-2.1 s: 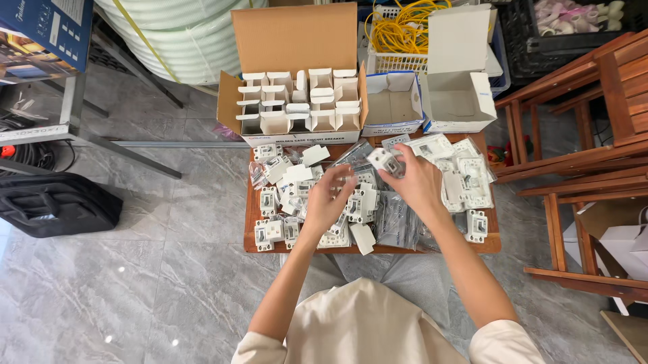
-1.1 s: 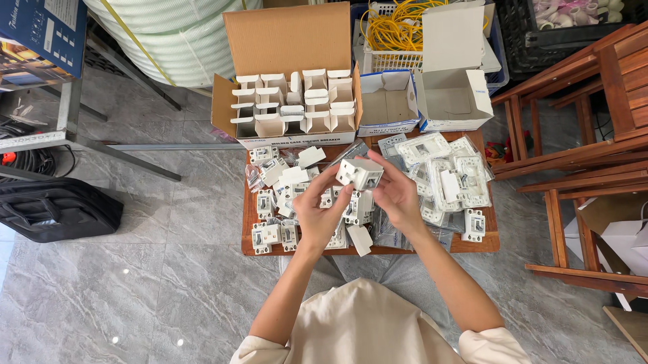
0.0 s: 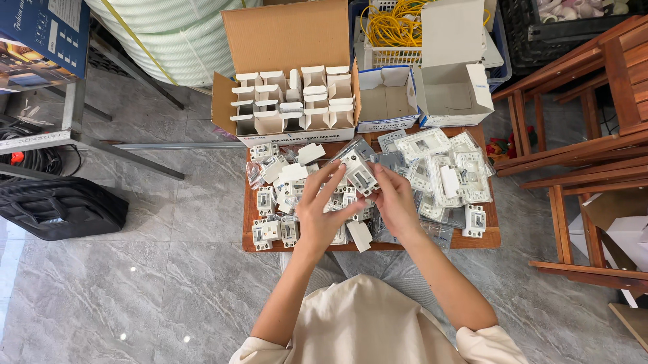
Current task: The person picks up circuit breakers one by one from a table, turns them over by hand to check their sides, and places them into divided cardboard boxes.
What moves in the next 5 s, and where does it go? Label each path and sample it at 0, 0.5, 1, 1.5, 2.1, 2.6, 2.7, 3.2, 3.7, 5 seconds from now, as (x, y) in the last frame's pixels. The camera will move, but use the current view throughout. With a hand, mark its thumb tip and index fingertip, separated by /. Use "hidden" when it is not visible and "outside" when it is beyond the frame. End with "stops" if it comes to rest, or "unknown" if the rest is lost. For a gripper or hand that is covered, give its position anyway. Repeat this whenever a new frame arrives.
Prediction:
white circuit breaker: (359, 174) (352, 176) (351, 176) (356, 178) (383, 180) (382, 181) (382, 181) (382, 181) hidden hidden
small white cardboard box: (341, 116) (341, 116) (341, 116) (341, 116) (341, 116) (348, 110) (349, 110) (356, 109) (342, 161) (347, 181)
left hand: (352, 187)/(344, 164) (351, 187)/(341, 166) (345, 176)/(342, 167) (362, 189)/(350, 177) (314, 122)/(312, 116) (336, 107)/(335, 105) (333, 103)/(335, 102) (344, 90)/(344, 91) (331, 145)/(338, 137) (330, 183)/(335, 160)
right hand: (375, 167)/(358, 164) (366, 176)/(359, 163) (367, 178)/(356, 164) (363, 191)/(349, 170) (376, 188)/(391, 176) (384, 179)/(397, 163) (384, 171)/(397, 155) (363, 139)/(381, 111) (342, 187)/(344, 158) (372, 162)/(359, 152)

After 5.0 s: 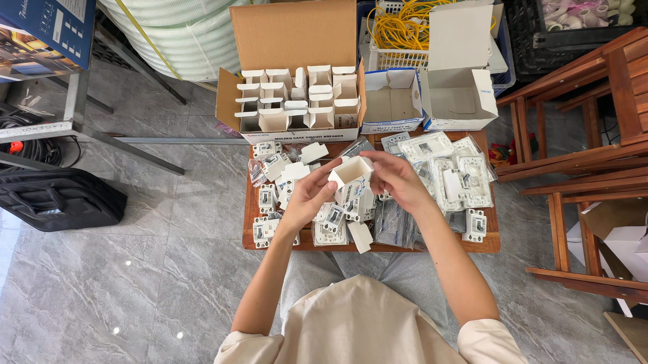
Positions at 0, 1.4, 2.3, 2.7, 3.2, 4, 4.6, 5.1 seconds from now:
white circuit breaker: hidden (388, 164) (363, 156) (361, 162) (325, 156) (260, 164) (297, 165) (325, 171)
small white cardboard box: (351, 179) (341, 168) (342, 168) (342, 169) (319, 160) (247, 172) (282, 170) (311, 173)
small clear bag of screws: hidden hidden hidden hidden hidden (295, 201) (329, 166) (334, 173)
left hand: (333, 181)/(339, 159) (331, 182)/(327, 154) (346, 185)/(334, 157) (346, 188)/(334, 158) (317, 176)/(307, 151) (251, 186)/(241, 165) (287, 183)/(275, 159) (315, 190)/(305, 160)
right hand: (376, 162)/(363, 152) (398, 158)/(395, 144) (363, 166)/(377, 144) (358, 174)/(370, 151) (367, 158)/(368, 148) (291, 210)/(302, 201) (334, 172)/(334, 167) (330, 190)/(331, 166)

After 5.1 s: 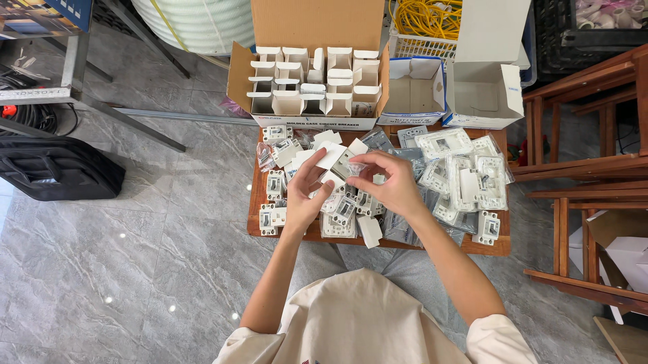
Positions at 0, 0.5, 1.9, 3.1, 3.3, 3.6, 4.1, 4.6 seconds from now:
small white cardboard box: (335, 167) (342, 169) (344, 170) (356, 179) (356, 179) (363, 183) stops
left hand: (331, 183)/(321, 150) (339, 188)/(332, 153) (336, 181)/(334, 148) (347, 175)/(344, 163) (346, 176)/(345, 166) (354, 181)/(353, 171) (354, 180)/(352, 166) (355, 184)/(353, 165)
right hand: (347, 184)/(350, 159) (353, 173)/(351, 169) (350, 176)/(348, 160) (367, 169)/(361, 153) (371, 165)/(364, 147) (381, 140)/(369, 135) (374, 160)/(368, 146) (369, 170)/(366, 150)

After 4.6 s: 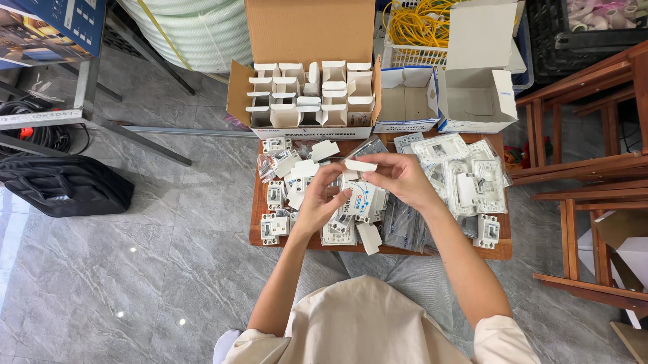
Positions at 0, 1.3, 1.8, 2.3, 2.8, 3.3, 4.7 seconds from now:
small white cardboard box: (357, 193) (353, 193) (354, 191) (358, 126) (358, 111) (358, 115) hidden
left hand: (350, 190)/(347, 172) (348, 187)/(350, 170) (345, 185)/(347, 176) (336, 178)/(323, 149) (329, 176)/(332, 166) (326, 176)/(330, 166) (312, 176)/(317, 169)
right hand: (362, 176)/(358, 156) (365, 178)/(356, 169) (360, 181)/(353, 171) (361, 136)/(355, 112) (362, 119)/(356, 99) (360, 125)/(353, 110) (337, 106)/(337, 107)

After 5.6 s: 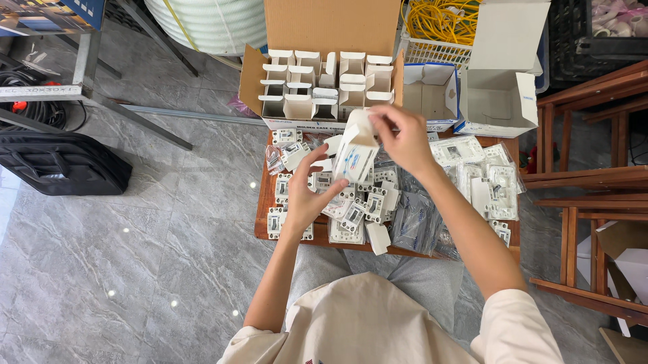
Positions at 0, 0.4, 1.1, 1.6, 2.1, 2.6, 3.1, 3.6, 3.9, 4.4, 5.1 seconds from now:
small white cardboard box: (356, 150) (324, 184) (325, 199) (321, 196) (317, 194) (314, 188) stops
white circuit breaker: (366, 174) (366, 174) (366, 173) (365, 171) (365, 171) (363, 171) (357, 181) (352, 175) (352, 173) (358, 182) (357, 174)
left hand: (343, 176)/(326, 151) (338, 205)/(325, 180) (330, 220)/(313, 198) (335, 217)/(313, 195) (329, 207)/(298, 186) (334, 193)/(323, 173) (333, 170)/(355, 172) (330, 173)/(344, 171) (331, 172)/(345, 167) (331, 173)/(351, 171) (362, 190)/(341, 165)
right hand: (374, 115)/(369, 113) (357, 159)/(352, 147) (358, 172)/(359, 152) (359, 187)/(362, 155) (360, 190)/(362, 155) (360, 191)/(361, 148) (347, 195)/(362, 157) (358, 183)/(372, 153) (350, 192)/(362, 172) (359, 192)/(380, 158) (362, 199)/(363, 164)

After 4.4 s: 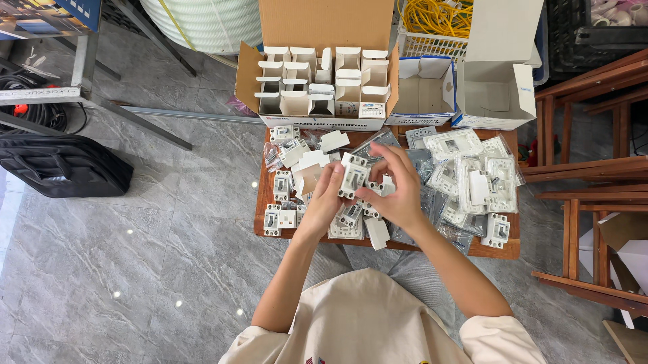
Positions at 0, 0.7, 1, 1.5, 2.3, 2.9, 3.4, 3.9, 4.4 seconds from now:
small white cardboard box: (309, 182) (309, 182) (309, 182) (314, 193) (337, 182) (339, 174) (351, 175) (354, 168) (301, 144)
white circuit breaker: (353, 177) (352, 169) (367, 161) (351, 179) (368, 183) (373, 165) (374, 169) (359, 170) (303, 149)
left hand: (326, 168)/(347, 167) (357, 184)/(336, 160) (318, 200)/(301, 179) (316, 210)/(309, 177) (336, 190)/(332, 181) (340, 185)/(343, 155) (353, 196)/(347, 162) (352, 193)/(346, 155) (309, 167)/(285, 138)
right hand: (354, 186)/(374, 152) (359, 194)/(359, 159) (371, 174)/(364, 151) (364, 186)/(347, 174) (383, 189)/(366, 175) (385, 172)/(394, 139) (380, 175)/(374, 153) (363, 186)/(362, 157) (346, 180)/(347, 171)

